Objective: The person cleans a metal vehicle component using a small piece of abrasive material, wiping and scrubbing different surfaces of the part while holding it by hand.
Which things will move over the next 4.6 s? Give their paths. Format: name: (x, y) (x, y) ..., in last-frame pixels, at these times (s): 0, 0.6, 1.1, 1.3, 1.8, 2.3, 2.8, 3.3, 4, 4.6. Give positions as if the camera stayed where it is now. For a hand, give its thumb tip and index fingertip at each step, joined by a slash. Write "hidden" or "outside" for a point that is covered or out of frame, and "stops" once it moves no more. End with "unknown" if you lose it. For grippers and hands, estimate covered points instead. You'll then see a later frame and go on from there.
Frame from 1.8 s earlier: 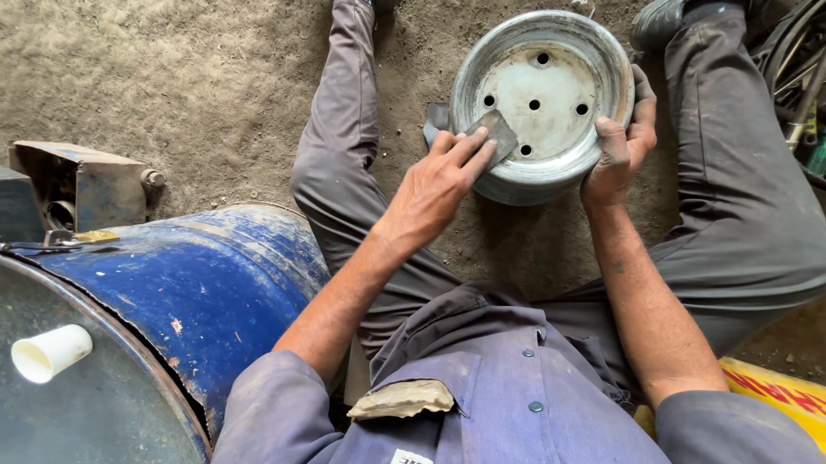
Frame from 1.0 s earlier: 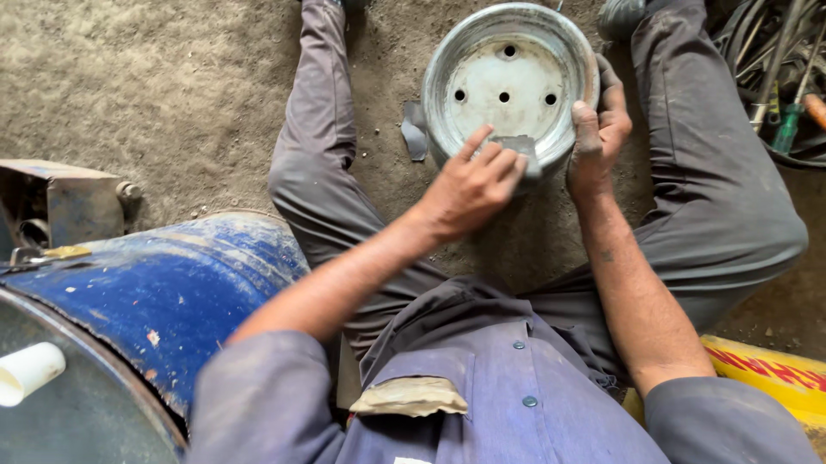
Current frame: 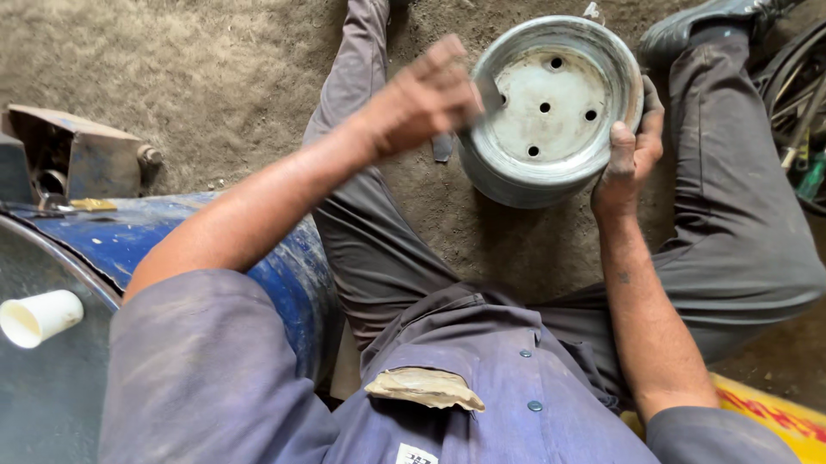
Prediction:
grey metal wheel rim: (547, 108) (548, 111) (553, 115) (551, 114) (549, 116) (534, 110) (529, 101) (534, 103) (533, 105) (528, 100)
dark grey sandpaper strip: (483, 101) (531, 165) (513, 161) (563, 165) (529, 167) (565, 169) (537, 149) (596, 81) (584, 132) (604, 88)
left hand: (463, 106)/(481, 106) (515, 174)/(527, 167) (511, 185)/(518, 165) (561, 200)/(561, 179) (516, 181)/(528, 176) (558, 196)/(566, 131) (496, 63)/(506, 1) (485, 74)/(486, 22) (484, 72)/(482, 27) (483, 69)/(480, 28)
right hand: (618, 129)/(639, 77) (617, 131)/(641, 79) (621, 133)/(644, 81) (619, 136)/(644, 83) (619, 137)/(642, 84) (583, 186)/(586, 156) (556, 180)/(526, 155) (648, 99)/(604, 99) (574, 127)/(614, 102) (605, 90)/(625, 85)

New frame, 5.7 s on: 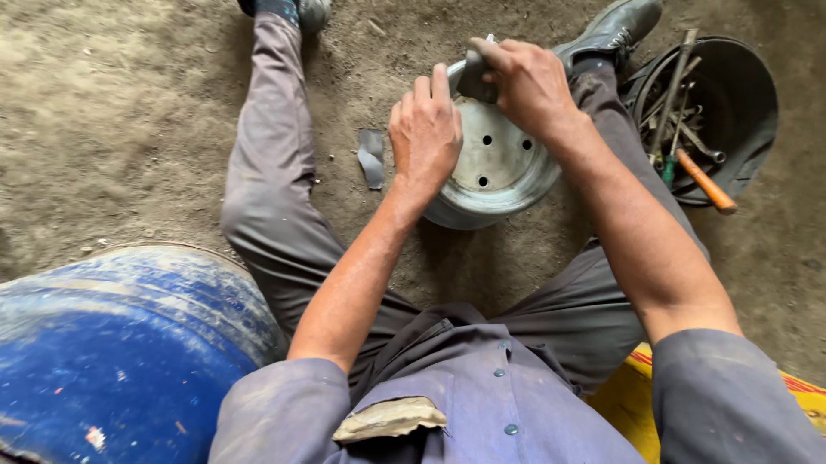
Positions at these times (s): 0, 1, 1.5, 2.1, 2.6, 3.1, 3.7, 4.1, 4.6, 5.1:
grey metal wheel rim: (485, 140) (502, 137) (504, 142) (502, 140) (507, 138) (506, 135) (507, 140) stops
dark grey sandpaper strip: (476, 77) (512, 74) (487, 79) (564, 142) (526, 80) (565, 124) (565, 162) (556, 117) (483, 84) (443, 141)
left hand: (449, 106)/(436, 67) (446, 89)/(439, 104) (460, 94)/(441, 104) (462, 93)/(441, 103) (464, 91)/(439, 105) (458, 90)/(440, 103) (458, 91)/(442, 91) (449, 90)/(435, 83) (427, 107)/(393, 71) (386, 100)/(399, 69)
right hand: (493, 77)/(481, 45) (521, 67)/(517, 61) (501, 76)/(488, 53) (571, 142)/(581, 126) (537, 82)/(534, 48) (564, 132)/(587, 106) (569, 160)/(587, 143) (563, 121)/(578, 92) (495, 74)/(479, 55) (472, 145)/(435, 152)

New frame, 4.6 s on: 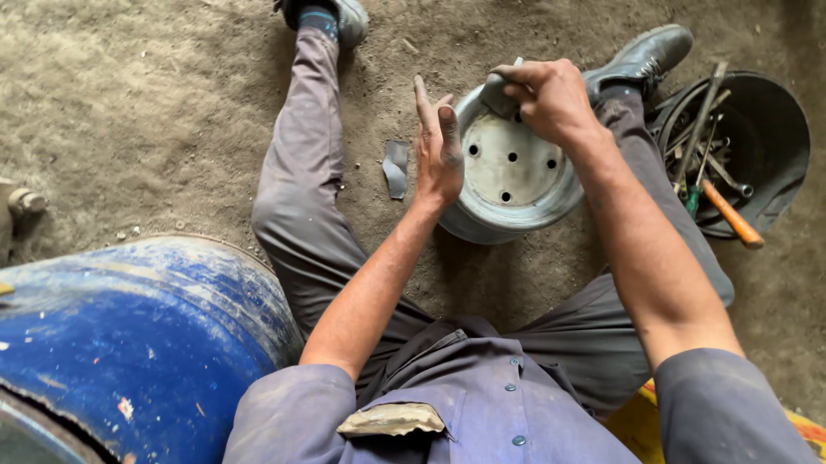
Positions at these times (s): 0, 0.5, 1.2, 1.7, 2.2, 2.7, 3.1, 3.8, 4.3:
grey metal wheel rim: (512, 157) (517, 155) (516, 150) (515, 150) (515, 152) (521, 148) (520, 149) (530, 151) (534, 152)
dark grey sandpaper strip: (499, 95) (456, 147) (447, 130) (454, 150) (450, 190) (468, 129) (497, 195) (526, 202) (485, 166)
left hand: (444, 112)/(414, 77) (405, 104)/(419, 75) (452, 121)/(440, 101) (457, 143)/(449, 131) (420, 145)/(426, 159) (486, 94)/(476, 84) stops
right hand: (512, 87)/(498, 67) (485, 153)/(448, 157) (457, 170)/(454, 141) (476, 176)/(463, 130) (454, 193)/(468, 166) (457, 133)/(464, 135) (486, 212)/(490, 191) (524, 220)/(522, 202) (479, 187)/(482, 171)

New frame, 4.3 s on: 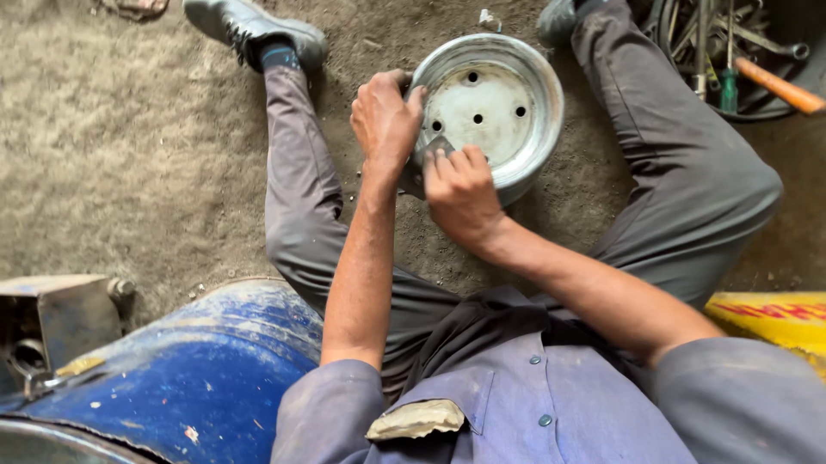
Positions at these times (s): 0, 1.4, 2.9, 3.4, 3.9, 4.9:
grey metal wheel rim: (481, 120) (465, 123) stops
dark grey sandpaper strip: (438, 152) (490, 169) (496, 53) (527, 80) (532, 81) (526, 86)
right hand: (439, 174)/(436, 158) (519, 190)/(488, 180) (507, 64)/(509, 39) (532, 88)/(535, 69) (536, 91)/(530, 69) (537, 97)/(531, 74)

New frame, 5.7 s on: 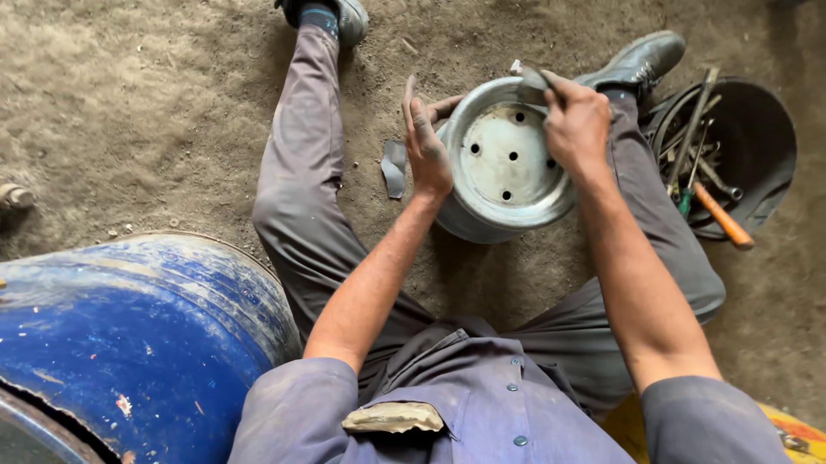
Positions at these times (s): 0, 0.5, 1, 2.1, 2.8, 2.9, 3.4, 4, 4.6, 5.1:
grey metal wheel rim: (511, 157) (518, 161) (515, 156) (511, 148) (530, 154) stops
dark grey sandpaper strip: (534, 82) (441, 168) (454, 170) (541, 196) (485, 172) (475, 194) (460, 140) (459, 118) (467, 101) (448, 162)
left hand: (412, 103)/(412, 76) (381, 110)/(416, 89) (381, 107)/(428, 92) (447, 105)/(462, 86) (421, 95)/(482, 98) (417, 96)/(478, 99) (404, 93)/(471, 98) (406, 101)/(459, 100) (405, 105)/(468, 105) (409, 107)/(470, 110)
right hand: (548, 93)/(547, 70) (459, 166)/(445, 166) (472, 180)/(455, 185) (545, 221)/(556, 192) (480, 200)/(468, 169) (491, 218)/(475, 191) (462, 171)/(447, 137) (455, 148)/(453, 114) (464, 127)/(465, 88) (463, 194)/(460, 149)

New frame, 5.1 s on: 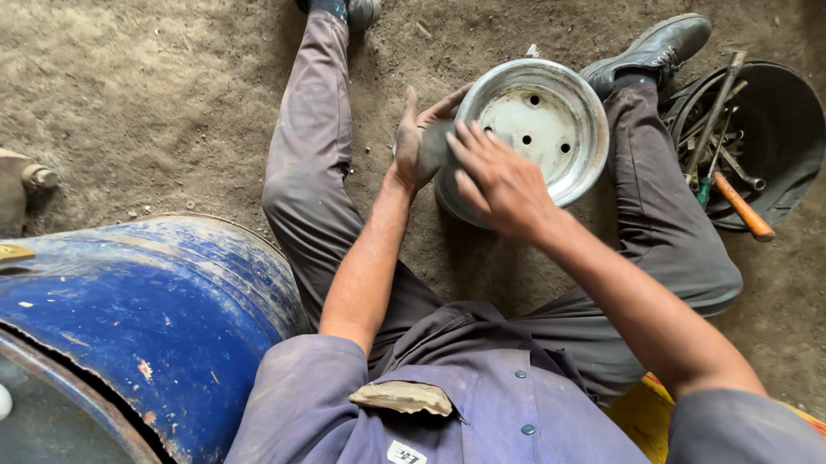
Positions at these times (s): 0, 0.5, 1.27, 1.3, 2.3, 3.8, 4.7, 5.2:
dark grey sandpaper strip: (447, 144) (464, 163) (462, 131) (462, 132) (470, 175) (504, 203) (470, 162) (467, 152)
left hand: (408, 91)/(469, 95) (403, 90)/(469, 90) (440, 124)/(450, 116) (440, 125)/(449, 117) (470, 224)/(482, 196) (472, 165)/(475, 154) (509, 206)/(440, 134) (511, 208)/(443, 137)
right hand: (461, 177)/(459, 132) (460, 203)/(459, 154) (477, 187)/(497, 130) (483, 188)/(502, 132) (509, 205)/(504, 169) (510, 159)/(488, 165) (452, 155)/(465, 140) (448, 137)/(465, 134)

